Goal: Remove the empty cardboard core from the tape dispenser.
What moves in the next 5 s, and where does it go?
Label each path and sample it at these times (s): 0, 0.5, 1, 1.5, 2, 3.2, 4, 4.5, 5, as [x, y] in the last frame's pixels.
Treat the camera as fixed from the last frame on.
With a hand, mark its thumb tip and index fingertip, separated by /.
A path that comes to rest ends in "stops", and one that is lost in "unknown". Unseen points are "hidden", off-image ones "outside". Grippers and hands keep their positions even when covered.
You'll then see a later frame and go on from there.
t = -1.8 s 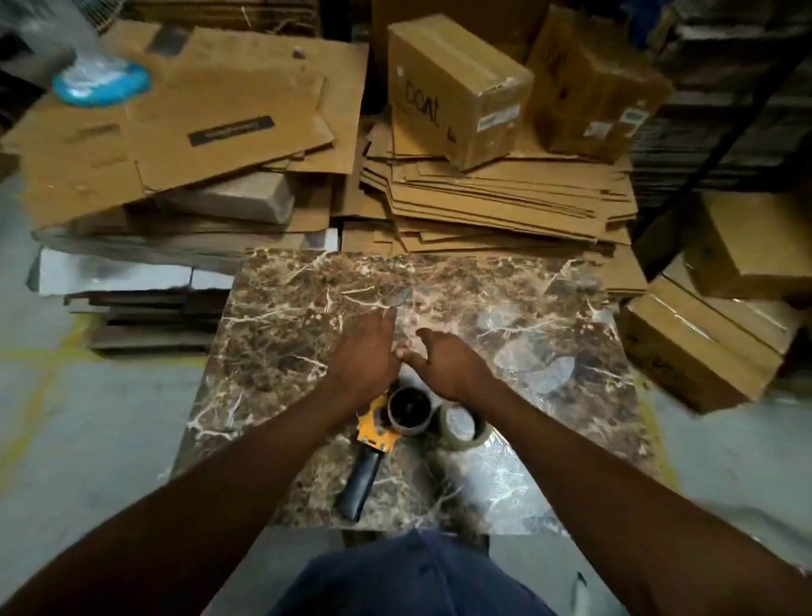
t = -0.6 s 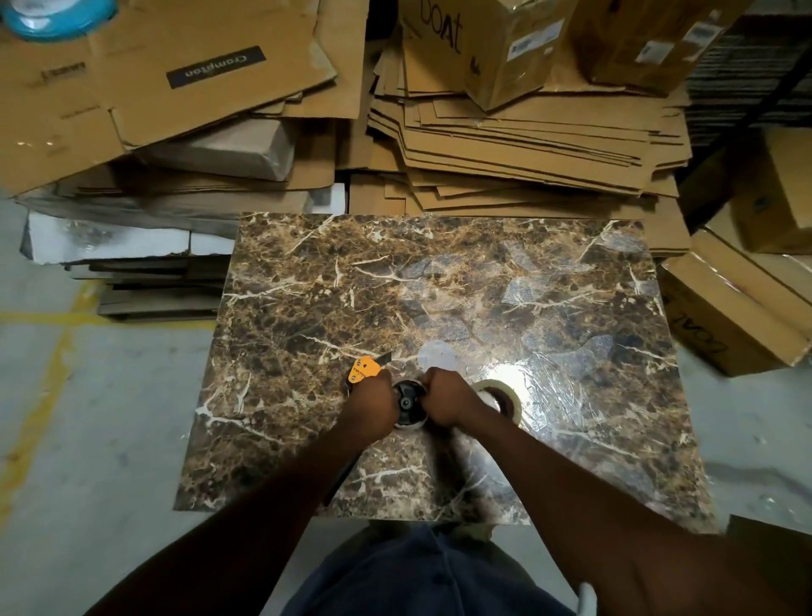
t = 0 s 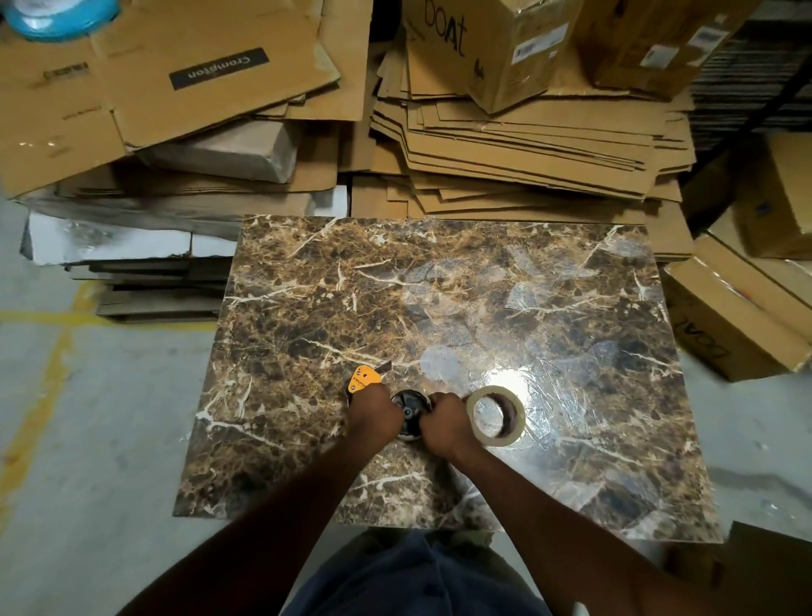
left hand: [391, 411]/[389, 413] [387, 413]/[388, 413] [394, 416]/[387, 415] [391, 419]/[386, 424] [407, 414]/[391, 416] [399, 416]/[392, 418] [391, 409]/[387, 378] [401, 412]/[380, 416] [394, 413]/[377, 418]
right hand: [427, 420]/[429, 424] [425, 419]/[433, 427] [423, 410]/[429, 430] [420, 418]/[432, 427] [412, 414]/[424, 426] [410, 407]/[418, 412] [411, 418]/[426, 429] [416, 413]/[432, 423] [421, 414]/[430, 421]

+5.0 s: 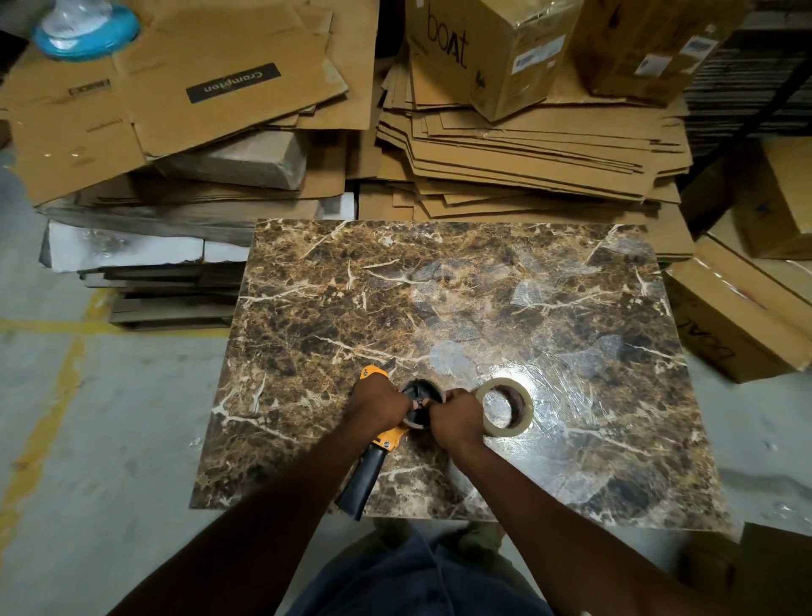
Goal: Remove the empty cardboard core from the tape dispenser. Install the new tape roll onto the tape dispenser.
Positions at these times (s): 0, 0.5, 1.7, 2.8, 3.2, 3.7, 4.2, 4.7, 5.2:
empty cardboard tape core: [422, 403] [419, 390] [451, 345] stops
full roll of packing tape: [502, 406] [502, 406] [502, 406] [452, 389] [425, 401] stops
left hand: [405, 405]/[389, 408] [413, 383]/[400, 386] [428, 352]/[413, 337] [421, 376]/[421, 377] [396, 399]/[399, 414] [396, 403]/[401, 389] [393, 397]/[401, 397] [398, 402]/[397, 394] [398, 394]/[392, 394]
right hand: [431, 405]/[441, 413] [425, 381]/[442, 386] [507, 359]/[512, 346] [466, 376]/[484, 394] [437, 387]/[453, 407] [436, 393]/[442, 402] [436, 387]/[436, 398] [434, 389]/[433, 398] [435, 397]/[448, 416]

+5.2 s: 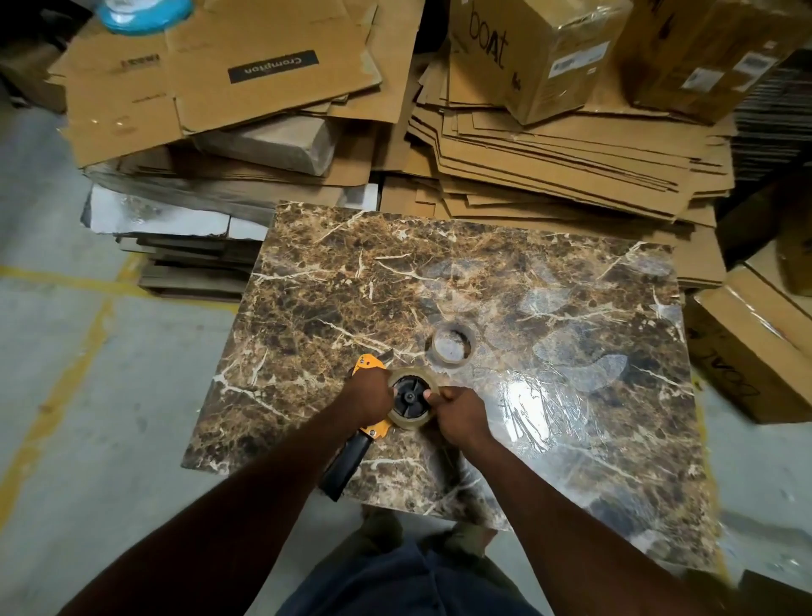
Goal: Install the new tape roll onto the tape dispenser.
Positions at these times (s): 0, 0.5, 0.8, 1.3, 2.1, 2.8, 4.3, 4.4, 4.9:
orange and black tape dispenser: [374, 417] [375, 417] [375, 413] [388, 411] [385, 415] [393, 408] [402, 414] stops
full roll of packing tape: [411, 398] [412, 396] [418, 404] [430, 419] [425, 419] [431, 419] stops
left hand: [390, 385]/[385, 385] [388, 393]/[384, 369] [350, 363]/[355, 371] [382, 394]/[384, 385] [385, 387]/[386, 381] [390, 415]/[386, 401] [399, 427]/[393, 423] [403, 439]/[393, 428] [409, 427]/[411, 409]
right hand: [426, 393]/[436, 414] [427, 391]/[441, 410] [436, 402]/[439, 412] [442, 418]/[458, 408] [399, 386]/[395, 372] [427, 380]/[436, 360] [446, 420]/[461, 418] [447, 421]/[463, 421] [442, 412]/[452, 411]

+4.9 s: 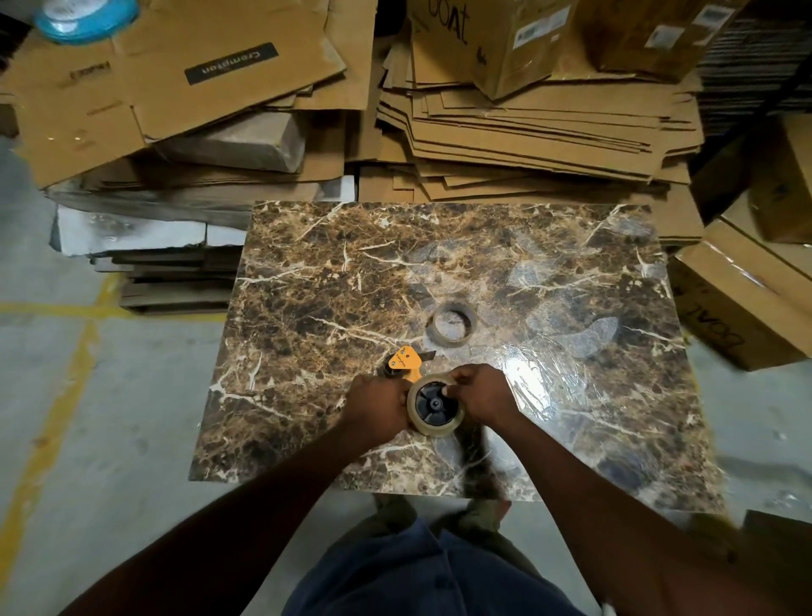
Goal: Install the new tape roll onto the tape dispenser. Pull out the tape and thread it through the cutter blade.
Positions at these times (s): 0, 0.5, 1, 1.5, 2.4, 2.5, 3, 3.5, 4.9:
orange and black tape dispenser: [403, 400] [403, 400] [404, 398] [403, 400] [404, 401] [404, 401] [404, 400] [403, 400] [408, 375]
full roll of packing tape: [435, 404] [436, 405] [437, 404] [434, 405] [433, 405] [433, 405] [434, 405] [433, 405] [432, 354]
left hand: [413, 411]/[413, 394] [404, 399]/[400, 398] [409, 395]/[411, 389] [417, 424]/[420, 380] [423, 440]/[421, 374] [426, 439]/[424, 377] [426, 438]/[426, 366] [432, 448]/[423, 370] [422, 350]/[425, 333]
right hand: [444, 393]/[454, 391] [458, 395]/[471, 420] [429, 445]/[419, 444] [450, 417]/[456, 420] [456, 411]/[469, 426] [458, 411]/[469, 429] [460, 416]/[459, 392] [448, 436]/[456, 417] [439, 387]/[436, 382]

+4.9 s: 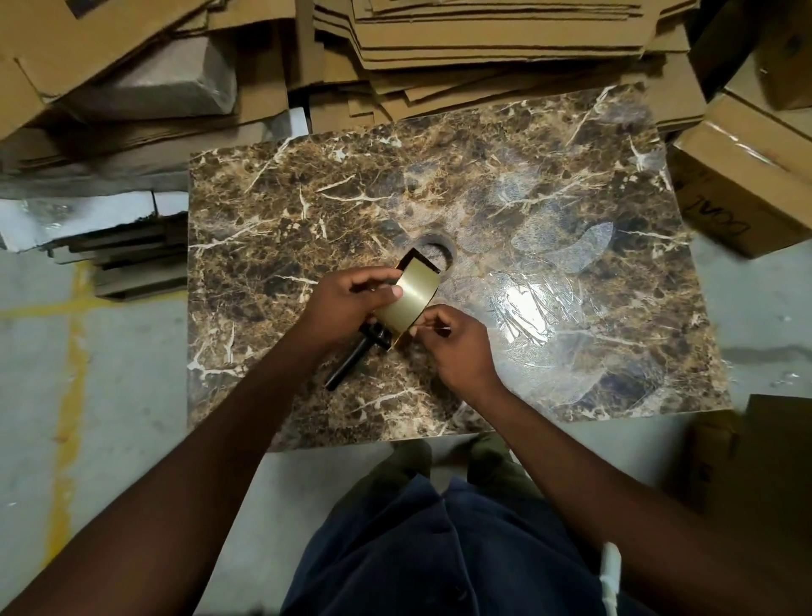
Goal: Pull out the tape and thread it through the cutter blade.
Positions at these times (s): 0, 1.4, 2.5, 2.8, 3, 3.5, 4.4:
orange and black tape dispenser: [383, 323] [385, 325] [381, 333] [383, 334] [384, 336] [379, 338] [366, 358]
full roll of packing tape: [407, 296] [415, 296] [410, 303] [415, 306] [415, 308] [408, 311] [380, 328]
left hand: [395, 294]/[396, 274] [391, 307]/[397, 297] [404, 288]/[405, 296] [395, 319]/[400, 309] [390, 328]/[392, 314] [389, 321]/[391, 314] [363, 340]/[365, 344]
right hand: [421, 330]/[417, 325] [425, 305]/[425, 310] [416, 324]/[421, 330] [423, 326]/[427, 331] [431, 308]/[428, 317] [408, 341]/[420, 342] [387, 362]/[395, 354]

